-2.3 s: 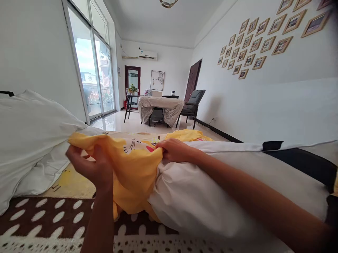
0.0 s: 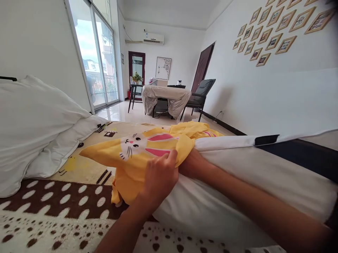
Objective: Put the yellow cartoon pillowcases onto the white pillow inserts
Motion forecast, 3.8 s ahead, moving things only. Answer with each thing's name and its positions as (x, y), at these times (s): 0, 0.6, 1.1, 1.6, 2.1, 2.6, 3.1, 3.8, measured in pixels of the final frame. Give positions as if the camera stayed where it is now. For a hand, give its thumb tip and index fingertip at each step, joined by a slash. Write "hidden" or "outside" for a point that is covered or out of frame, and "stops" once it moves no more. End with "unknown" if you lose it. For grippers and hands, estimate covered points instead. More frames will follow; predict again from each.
yellow rabbit pillowcase: (137, 160) (142, 167) (156, 151) (159, 160) (156, 155) (154, 164) (151, 167) (153, 167)
white pillow insert with black band: (251, 179) (251, 176) (251, 176) (241, 185) (247, 174) (250, 176) (249, 178) (249, 179)
left hand: (168, 162)/(174, 161) (192, 174)/(196, 179) (125, 154)/(131, 154) (131, 143)/(134, 147) (149, 150)/(148, 154) (154, 159)/(156, 154) unknown
right hand: (169, 156)/(168, 159) (156, 149)/(155, 144) (184, 114)/(190, 126) (188, 126)/(199, 136) (161, 156)/(168, 159) (161, 150)/(158, 152) (165, 150)/(164, 156) (153, 151)/(154, 149)

